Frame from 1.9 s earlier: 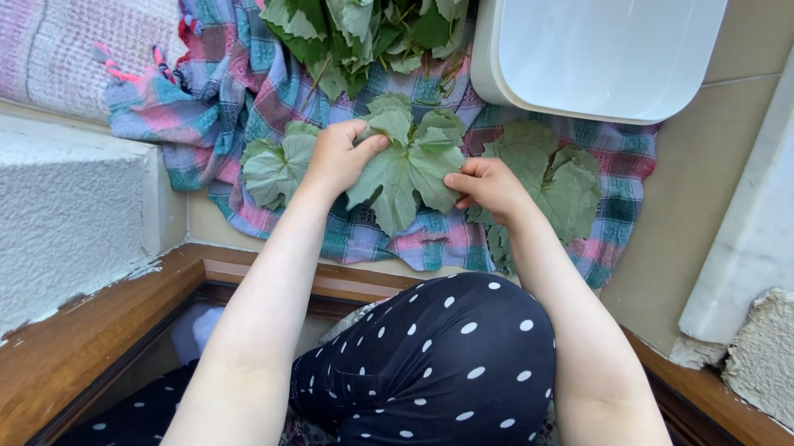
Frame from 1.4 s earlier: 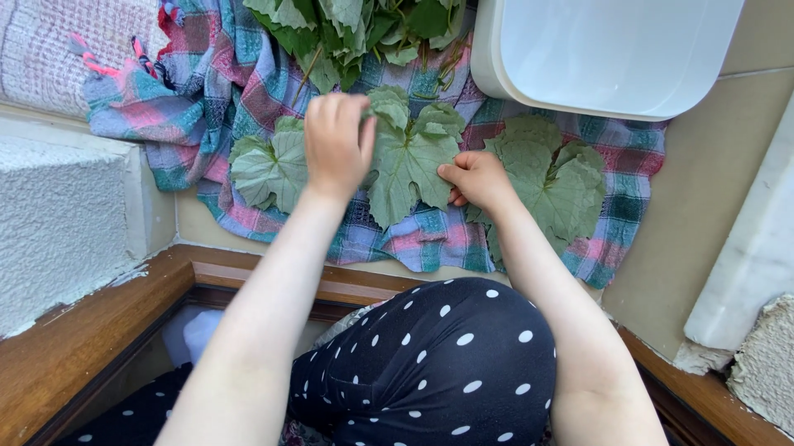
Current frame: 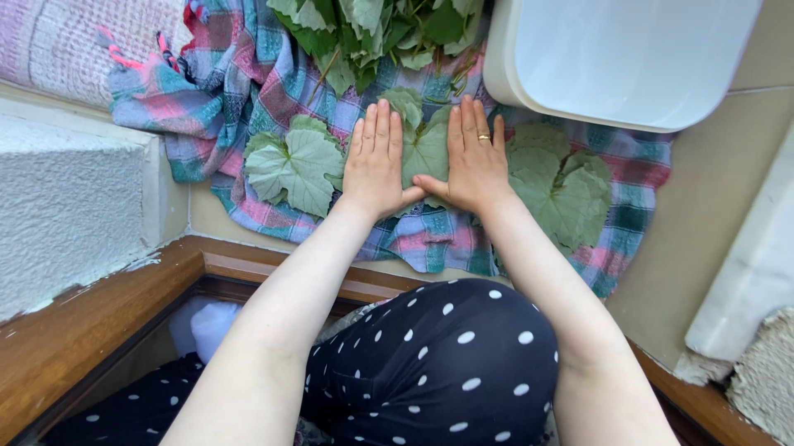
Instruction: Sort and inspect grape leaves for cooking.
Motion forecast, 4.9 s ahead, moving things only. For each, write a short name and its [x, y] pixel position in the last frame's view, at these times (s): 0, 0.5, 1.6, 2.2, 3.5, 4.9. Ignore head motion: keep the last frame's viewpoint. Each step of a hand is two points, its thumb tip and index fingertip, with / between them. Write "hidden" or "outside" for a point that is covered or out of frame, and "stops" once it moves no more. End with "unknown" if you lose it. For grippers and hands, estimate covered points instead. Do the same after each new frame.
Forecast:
pale green grape leaf: hidden hidden [338, 103] [329, 110] [376, 149] [345, 165]
long-stemmed pale grape leaf: hidden hidden outside [319, 19] hidden hidden
left hand: [424, 186]/[390, 110] [422, 140]/[410, 106] [319, 106]/[324, 90] [281, 43]/[296, 42] [322, 88]/[329, 75] [331, 110]/[335, 111]
right hand: [418, 178]/[458, 104] [367, 145]/[392, 73] [350, 81]/[353, 40] [359, 97]/[362, 89] [353, 109]/[360, 94] [399, 85]/[399, 90]

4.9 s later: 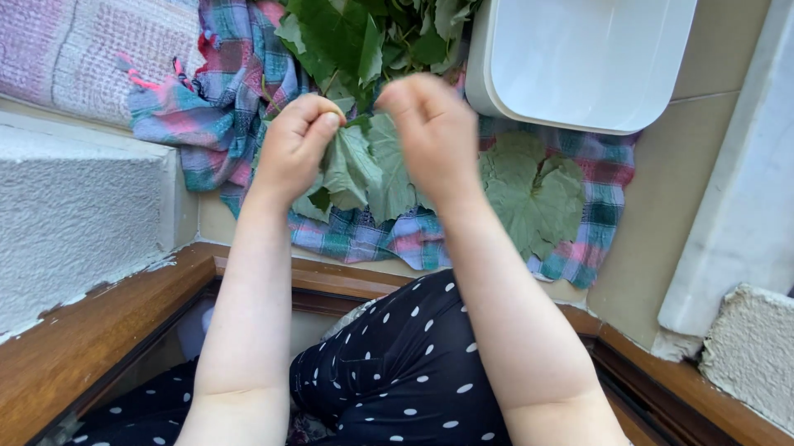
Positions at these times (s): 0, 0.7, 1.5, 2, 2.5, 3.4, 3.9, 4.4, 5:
pale green grape leaf: [347, 167] [387, 164] [547, 221] [551, 216] [533, 212] stops
left hand: [335, 122]/[338, 123] [370, 135]/[373, 111] [537, 210]/[540, 177] [532, 194]/[541, 167] [532, 190]/[547, 161] [520, 221]/[532, 163] [521, 244]/[544, 199] [435, 187]/[424, 151] [390, 68]/[367, 46]
right hand: [392, 95]/[392, 100] [380, 151]/[388, 139] [566, 217]/[579, 205] [571, 213]/[596, 195] [511, 229]/[566, 197] [507, 229]/[562, 194] [505, 231]/[560, 196] [544, 196]/[555, 180] [432, 98]/[439, 71]

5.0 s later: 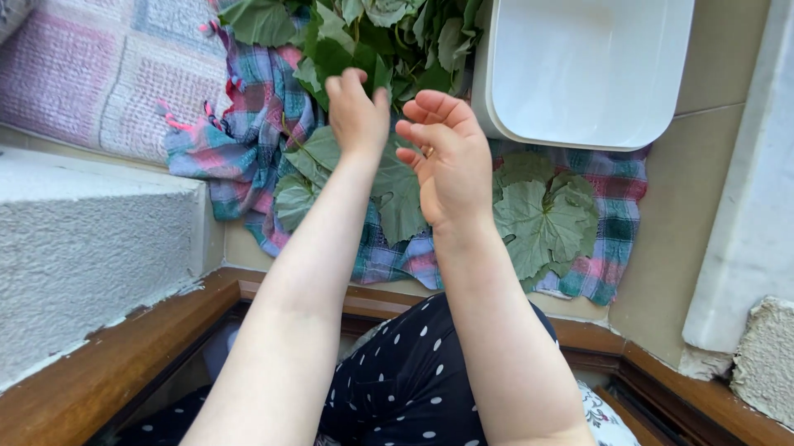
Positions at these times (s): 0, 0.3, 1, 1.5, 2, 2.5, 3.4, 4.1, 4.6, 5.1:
pointed green grape leaf: [347, 64] [359, 66] [363, 167] [343, 206] [350, 209] [339, 184] [333, 173] [344, 182] [529, 217] [549, 224]
broad green grape leaf: hidden hidden [393, 116] [339, 245] [332, 244] [371, 163] [340, 123] [285, 227] [443, 247] [493, 253]
left hand: [387, 92]/[364, 73] [376, 85]/[365, 89] [305, 164]/[310, 167] [345, 144]/[344, 144] [356, 155]/[353, 158] [314, 132]/[323, 143] [292, 114]/[306, 118] [283, 145]/[313, 148] [491, 195]/[491, 186] [528, 214]/[516, 199]
right hand: [421, 122]/[428, 95] [433, 115]/[440, 86] [387, 125]/[401, 94] [366, 137]/[366, 91] [362, 149]/[376, 163] [395, 112]/[396, 97] [346, 162]/[345, 150] [391, 158]/[382, 134] [570, 193]/[577, 176] [572, 213]/[591, 211]

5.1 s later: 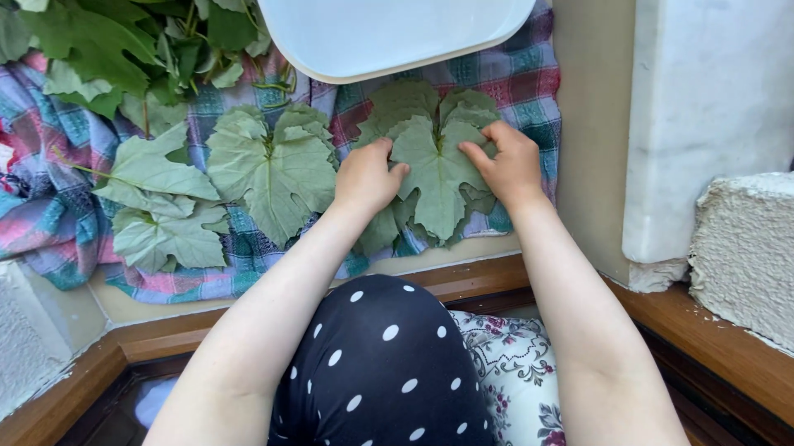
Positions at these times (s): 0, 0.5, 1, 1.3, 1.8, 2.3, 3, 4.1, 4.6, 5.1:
pointed green grape leaf: [437, 171] [419, 154] [423, 170] [423, 170] [423, 170] [423, 170] hidden hidden hidden hidden
broad green grape leaf: [382, 225] [381, 219] [374, 223] [319, 240] [203, 309] [122, 330] [395, 212] [427, 181] [422, 189] [422, 189]
left hand: [407, 169]/[391, 154] [402, 165]/[389, 151] [377, 196]/[363, 156] [321, 208]/[307, 160] [148, 289]/[135, 240] [71, 303]/[78, 270] [348, 149]/[345, 144] [422, 161]/[407, 143] [417, 148]/[422, 132] [441, 164]/[442, 155]
right hand: [461, 148]/[483, 139] [419, 176]/[456, 131] [410, 185]/[454, 129] [418, 178]/[453, 131] [242, 285]/[234, 231] [110, 283]/[107, 272] [424, 159]/[425, 148] [447, 169]/[462, 137] [408, 201]/[459, 148] [408, 200]/[454, 145]

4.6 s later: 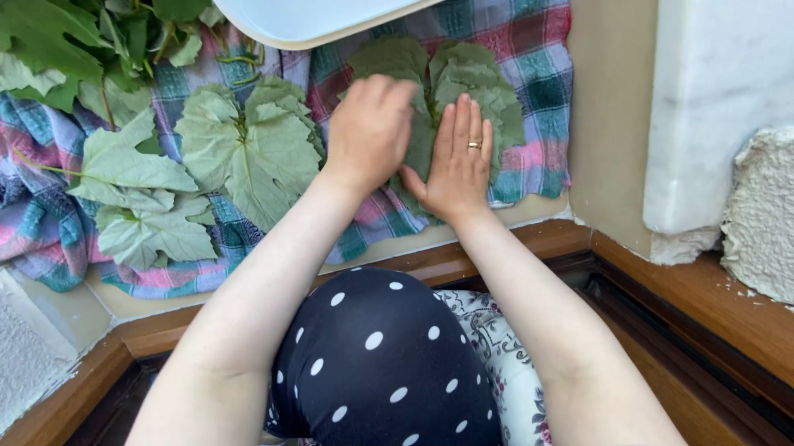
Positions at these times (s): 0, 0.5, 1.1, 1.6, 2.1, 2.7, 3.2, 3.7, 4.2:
left hand: [406, 110]/[410, 90] [435, 126]/[435, 116] [437, 118]/[427, 115] [401, 104]/[394, 96] [239, 90]/[224, 61] [115, 139]/[108, 121] outside outside outside
right hand: [404, 170]/[455, 107] [405, 169]/[449, 105] [403, 166]/[448, 104] [396, 171]/[439, 108] [396, 179]/[438, 122] [154, 189]/[178, 80] outside/[10, 71] outside outside

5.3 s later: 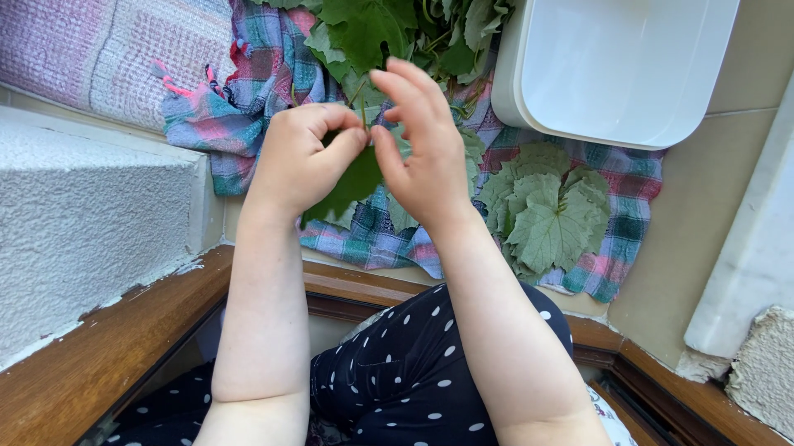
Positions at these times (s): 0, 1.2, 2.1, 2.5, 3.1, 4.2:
small glossy grape leaf: [347, 183] [354, 148] [374, 120] [325, 129] [316, 191] [330, 176]
long-stemmed pale grape leaf: [350, 142] [350, 142] [350, 142] [341, 137] [328, 131] [320, 75]
left hand: [358, 133]/[359, 130] [350, 129]/[344, 102] [282, 94]/[276, 89] [300, 112]/[304, 98] [304, 194]/[313, 179] [316, 174]/[304, 172]
right hand: [378, 126]/[379, 80] [401, 115]/[416, 77] [396, 111]/[401, 97] [350, 145]/[342, 107] [350, 166]/[350, 154] [346, 127]/[340, 97]

